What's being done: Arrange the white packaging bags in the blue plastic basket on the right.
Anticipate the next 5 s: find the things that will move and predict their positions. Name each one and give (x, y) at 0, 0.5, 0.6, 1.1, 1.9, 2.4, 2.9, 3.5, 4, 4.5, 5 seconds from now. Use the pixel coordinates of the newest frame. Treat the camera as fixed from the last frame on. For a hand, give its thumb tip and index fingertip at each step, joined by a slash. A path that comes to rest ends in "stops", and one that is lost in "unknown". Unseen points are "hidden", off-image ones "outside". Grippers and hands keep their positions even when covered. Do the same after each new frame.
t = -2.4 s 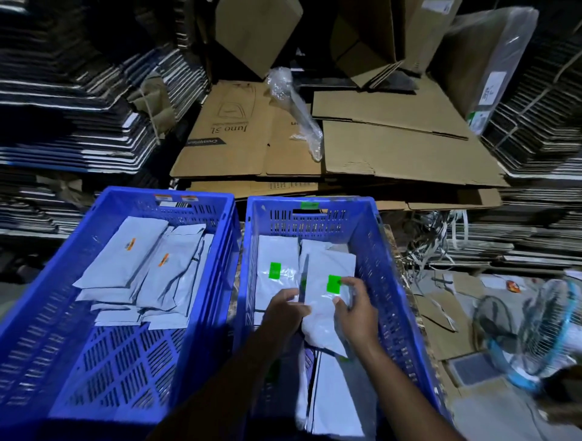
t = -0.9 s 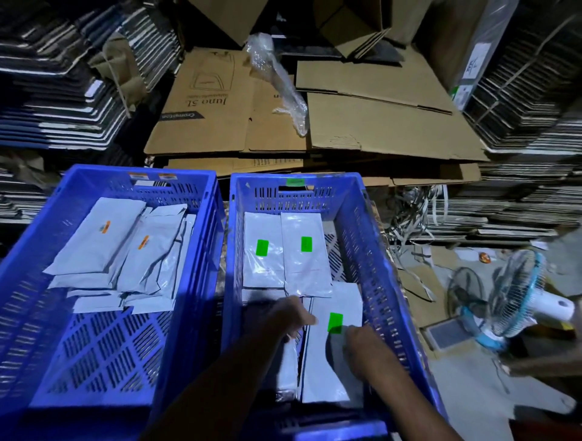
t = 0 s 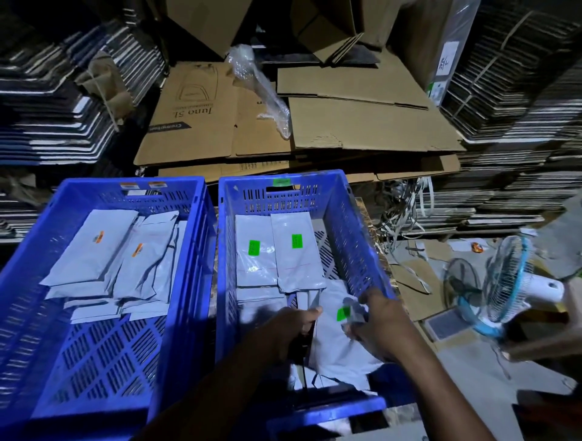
white packaging bag with green sticker: (340, 333) (312, 303) (306, 298) (259, 243) (256, 249) stops
white packaging bag with green sticker: hidden hidden hidden (302, 346) (302, 346) (315, 339) (309, 302) (296, 244) (294, 245) (296, 247) (297, 229)
left hand: (324, 312)/(310, 330) (303, 286)/(304, 290) (292, 285)/(295, 287) (273, 274)/(255, 254) (272, 282)/(253, 277) (309, 345)/(294, 326) (307, 305)/(304, 294) (275, 264)/(274, 247) (295, 274)/(286, 243) (293, 277)/(282, 245) (321, 327)/(293, 308)
right hand: (346, 324)/(360, 304) (320, 297)/(336, 273) (319, 291)/(335, 261) (270, 242)/(269, 233) (267, 234)/(264, 211) (337, 313)/(337, 312) (319, 315)/(326, 300) (313, 251)/(320, 241) (292, 237)/(303, 217) (300, 233)/(296, 209) (350, 316)/(344, 317)

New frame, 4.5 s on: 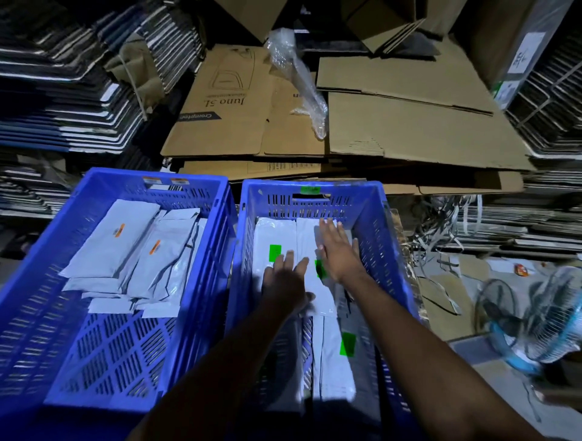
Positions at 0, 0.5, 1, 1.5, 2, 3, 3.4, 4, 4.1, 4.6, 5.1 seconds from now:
white packaging bag with green sticker: (344, 359) (345, 360) (355, 368) (350, 354) (311, 321) (280, 267) (276, 269) (274, 270) (273, 268) stops
white packaging bag with green sticker: (277, 364) (277, 364) (277, 364) (277, 364) (277, 364) (277, 364) (277, 364) (277, 364) (277, 364) (264, 384) (276, 396)
left hand: (311, 296)/(303, 259) (336, 357)/(308, 329) (352, 356)/(341, 363) (337, 348)/(338, 343) (303, 276)/(303, 273) (281, 325)/(276, 308) (278, 324)/(270, 318) (278, 341)/(275, 334) (278, 325)/(279, 314) (280, 287)/(282, 273) (280, 290)/(277, 284)
right hand: (324, 248)/(323, 220) (371, 355)/(364, 354) (389, 356)/(379, 342) (355, 344)/(358, 326) (322, 336)/(320, 314) (297, 263)/(294, 240) (275, 260)/(273, 233) (286, 250)/(292, 223) (308, 267)/(314, 257) (276, 371)/(291, 378) (304, 382)/(316, 392)

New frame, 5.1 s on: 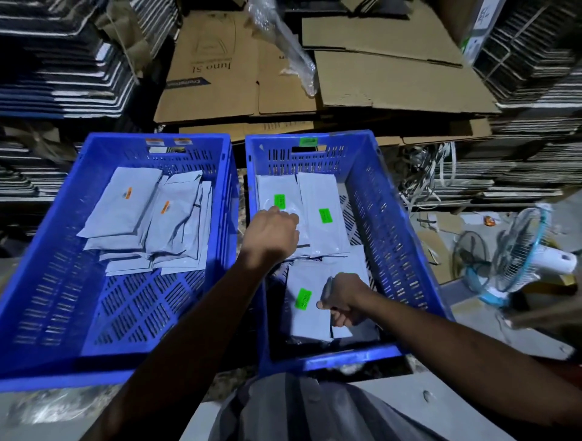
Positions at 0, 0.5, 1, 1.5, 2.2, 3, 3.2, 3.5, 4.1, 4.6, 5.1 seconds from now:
white packaging bag with green sticker: (281, 211) (286, 199) (286, 199) (286, 199) (286, 199) (286, 199) (286, 199) (286, 199) (286, 199) hidden hidden
white packaging bag with green sticker: (307, 300) (330, 270) (326, 229) (331, 187) (327, 189) (337, 180) stops
white packaging bag with green sticker: hidden (301, 305) (301, 305) (301, 305) (301, 305) (330, 302) (331, 279) (331, 237) (300, 204) (280, 211) (279, 206)
left hand: (295, 226)/(290, 223) (294, 211)/(288, 200) (310, 211)/(305, 207) (310, 210)/(298, 191) (297, 224)/(285, 198) (326, 291)/(313, 288) (332, 271)/(331, 266) (323, 221)/(322, 219) (302, 225)/(278, 200) (289, 244)/(280, 225) (322, 283)/(320, 273)
right hand: (321, 306)/(335, 308) (347, 261)/(358, 270) (343, 234)/(343, 244) (342, 200)/(346, 194) (320, 204)/(319, 182) (361, 246)/(359, 241) (359, 234)/(361, 222) (345, 220)/(345, 208) (308, 204)/(310, 194) (295, 197)/(290, 188) (330, 202)/(321, 191)

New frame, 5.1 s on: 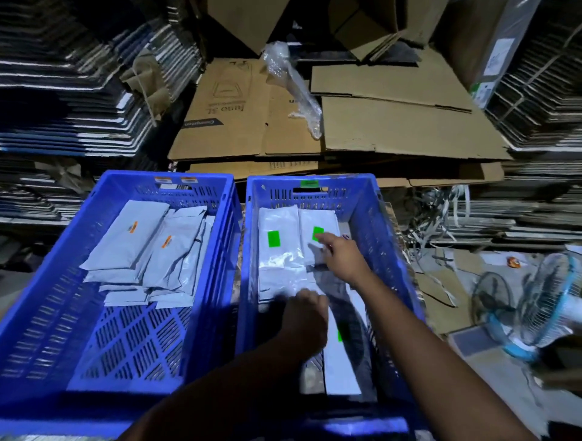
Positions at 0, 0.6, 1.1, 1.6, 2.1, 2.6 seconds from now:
white packaging bag with green sticker: (347, 344) (364, 351) (343, 278) (325, 276) (328, 241) (324, 243)
left hand: (314, 333)/(313, 321) (358, 344)/(351, 342) (330, 269)/(335, 266) (314, 237)/(308, 241) (320, 246)/(304, 226) (310, 249)/(293, 226)
right hand: (327, 247)/(318, 235) (378, 284)/(367, 275) (356, 274)/(362, 273) (339, 274)/(342, 277) (338, 239)/(345, 245) (314, 235)/(315, 217)

